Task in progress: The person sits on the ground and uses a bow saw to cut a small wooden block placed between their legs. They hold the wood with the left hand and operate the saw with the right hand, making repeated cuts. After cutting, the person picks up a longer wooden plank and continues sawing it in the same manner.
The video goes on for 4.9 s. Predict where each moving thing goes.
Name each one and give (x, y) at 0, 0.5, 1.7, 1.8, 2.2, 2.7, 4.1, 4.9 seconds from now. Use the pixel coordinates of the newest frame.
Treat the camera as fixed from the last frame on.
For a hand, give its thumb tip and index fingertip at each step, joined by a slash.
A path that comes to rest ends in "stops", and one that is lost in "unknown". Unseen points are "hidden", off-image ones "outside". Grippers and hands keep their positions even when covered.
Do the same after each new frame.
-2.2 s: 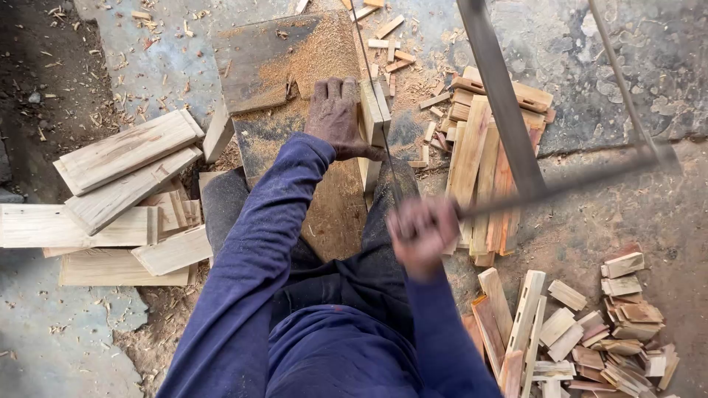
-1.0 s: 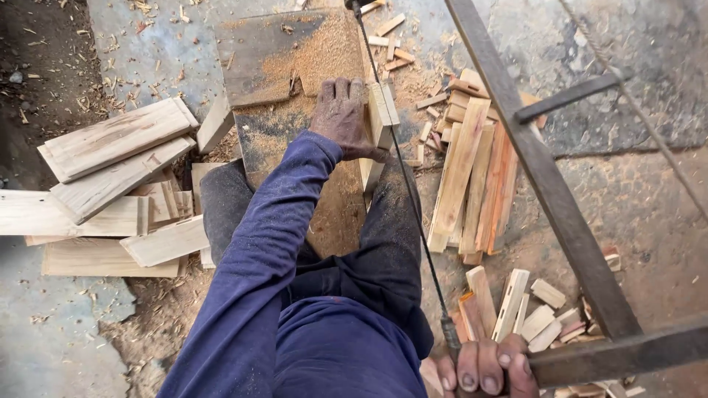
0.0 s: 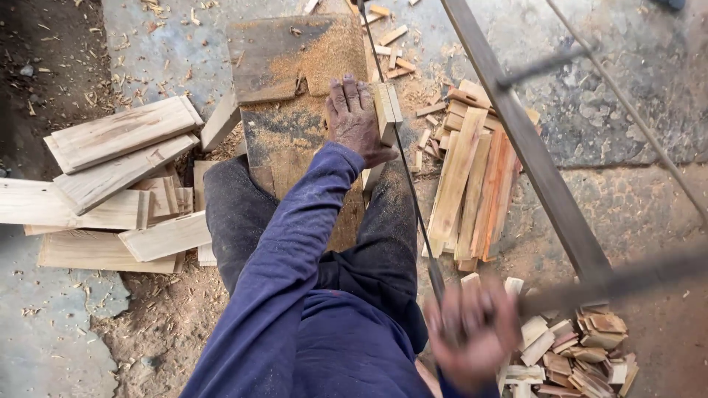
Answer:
wooden-framed bow saw: (520, 127) (497, 74) (493, 63) (496, 78) (489, 71) (497, 89) (511, 111) (519, 134)
right hand: (517, 300)/(494, 315) (466, 162)/(447, 186) (471, 124)/(442, 145) (486, 163)/(456, 190) (470, 126)/(442, 144) (497, 192)/(464, 211) (474, 223)/(451, 244) (496, 305)/(472, 316)

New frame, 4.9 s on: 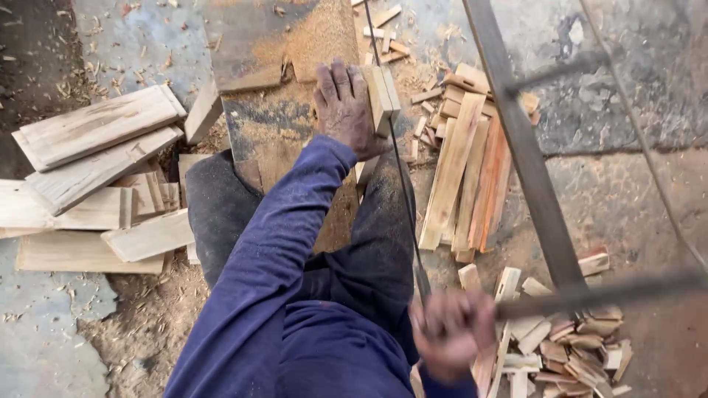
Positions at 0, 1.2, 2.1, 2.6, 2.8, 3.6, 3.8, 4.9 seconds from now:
wooden-framed bow saw: (520, 133) (538, 250) (478, 245) (475, 241) (476, 243) (468, 240) (466, 238) (479, 248)
pale wooden plank with mortise slots: (378, 115) (359, 197) (332, 172) (326, 184) (326, 178) (319, 216) (317, 216) (375, 126)
left hand: (389, 145)/(349, 68) (368, 220)/(339, 170) (234, 211)/(227, 189) (298, 205)/(267, 165) (341, 193)/(325, 139) (351, 233)/(350, 201) (358, 234)/(372, 193) (408, 164)/(381, 142)
right hand: (493, 309)/(469, 319) (458, 309)/(465, 316) (433, 276)/(439, 285) (430, 277)/(434, 285) (431, 279)/(436, 287) (425, 275)/(430, 283) (423, 273)/(427, 282) (438, 283)/(439, 289)

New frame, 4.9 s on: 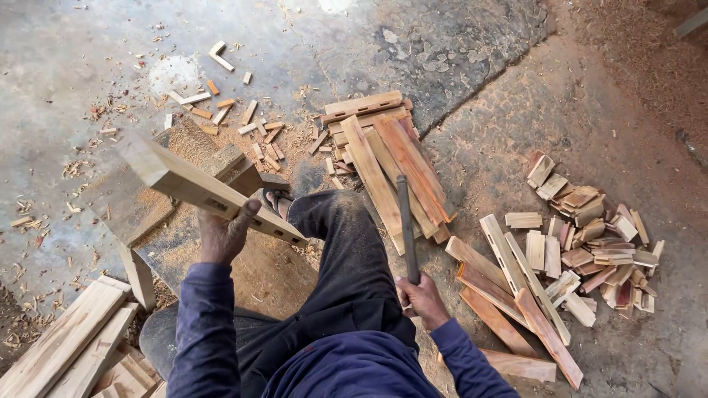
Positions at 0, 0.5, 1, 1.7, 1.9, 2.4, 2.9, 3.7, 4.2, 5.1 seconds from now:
wooden-framed bow saw: (407, 227) (417, 233) (420, 233) (415, 240) (411, 236) (404, 231) (430, 237) (364, 130) (337, 135) (359, 153)
pale wooden plank with mortise slots: (216, 197) (222, 183) (230, 180) (248, 181) (251, 183) (253, 182) (255, 189) (253, 193) stops
left hand: (257, 205)/(240, 204) (260, 190)/(234, 173) (237, 157)/(206, 144) (259, 171)/(226, 151) (262, 175)/(230, 155) (271, 180)/(226, 156) (280, 185)/(219, 141) (263, 186)/(222, 159) (230, 179)/(206, 158) (231, 179)/(194, 160)
right hand: (396, 279)/(404, 284) (412, 286)/(416, 282) (412, 287)/(417, 285) (404, 291)/(414, 296) (398, 288)/(408, 293) (394, 283)/(404, 288) (409, 288)/(417, 291) (380, 259)/(384, 260) (360, 259)/(363, 261) (423, 309)/(417, 310)

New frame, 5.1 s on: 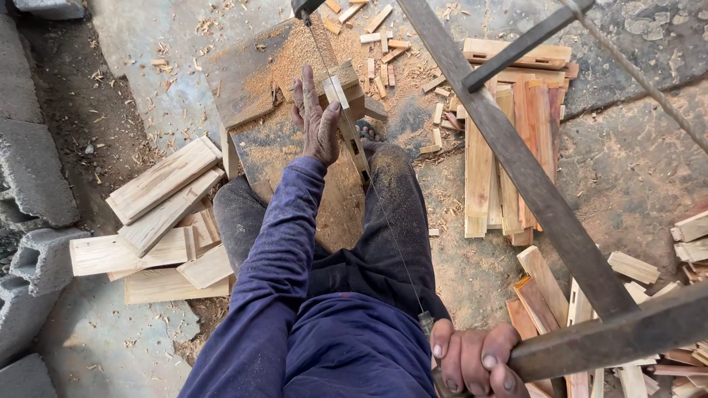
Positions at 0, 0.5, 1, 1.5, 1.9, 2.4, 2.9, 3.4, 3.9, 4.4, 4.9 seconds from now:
wooden-framed bow saw: (509, 144) (464, 67) (454, 52) (460, 63) (488, 119) (455, 54) (482, 103) (480, 101) (449, 54) (488, 124) (470, 87)
left hand: (337, 106)/(306, 70) (343, 106)/(311, 73) (367, 144)/(313, 68) (367, 143)/(319, 72) (366, 149)/(320, 74) (363, 142)/(319, 75) (369, 145)/(322, 74) stops
right hand: (503, 364)/(494, 358) (406, 161)/(408, 173) (403, 144)/(405, 155) (396, 161)/(410, 176) (470, 325)/(480, 323) (388, 141)/(401, 153) (459, 312)/(470, 317) (462, 308)/(473, 311) (392, 156)/(402, 160) (473, 336)/(482, 340) (435, 257)/(450, 270)

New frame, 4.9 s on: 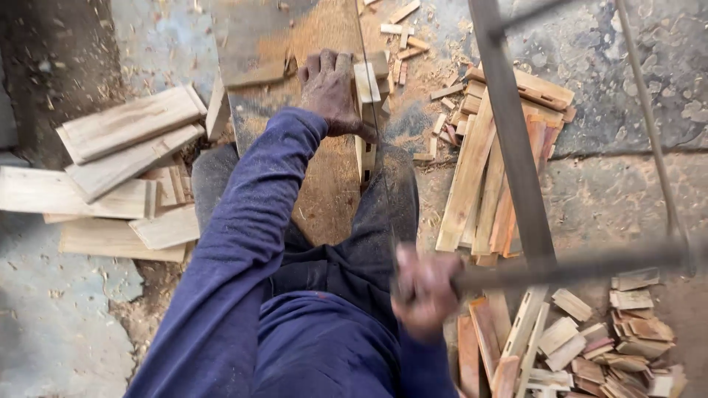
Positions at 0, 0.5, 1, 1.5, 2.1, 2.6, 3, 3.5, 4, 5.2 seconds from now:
wooden-framed bow saw: (511, 116) (497, 64) (502, 62) (522, 123) (518, 116) (502, 51) (507, 75) (518, 107) (501, 47) (506, 54)
right hand: (433, 279)/(443, 293) (414, 161)/(419, 180) (418, 143)/(422, 168) (471, 337)/(476, 354) (465, 321)/(472, 341) (427, 155)/(434, 177) (426, 198)/(429, 216) (449, 312)/(454, 321) (423, 141)/(426, 160) (426, 166)/(426, 182)

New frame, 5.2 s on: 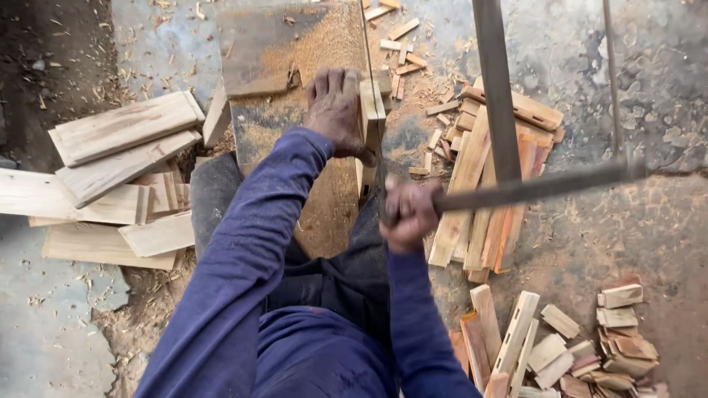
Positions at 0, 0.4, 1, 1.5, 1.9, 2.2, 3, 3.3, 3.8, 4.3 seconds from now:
wooden-framed bow saw: (498, 94) (504, 139) (497, 112) (495, 79) (497, 105) (498, 73) (501, 128) (494, 109) (511, 167) (499, 129)
right hand: (422, 191)/(421, 206) (440, 321)/(446, 333) (435, 252)/(436, 274) (419, 169)/(417, 192) (436, 248)/(434, 264) (428, 166)/(428, 183) (472, 295)/(458, 338) (418, 199)/(421, 196) (452, 375)/(451, 382) (439, 286)/(438, 297)

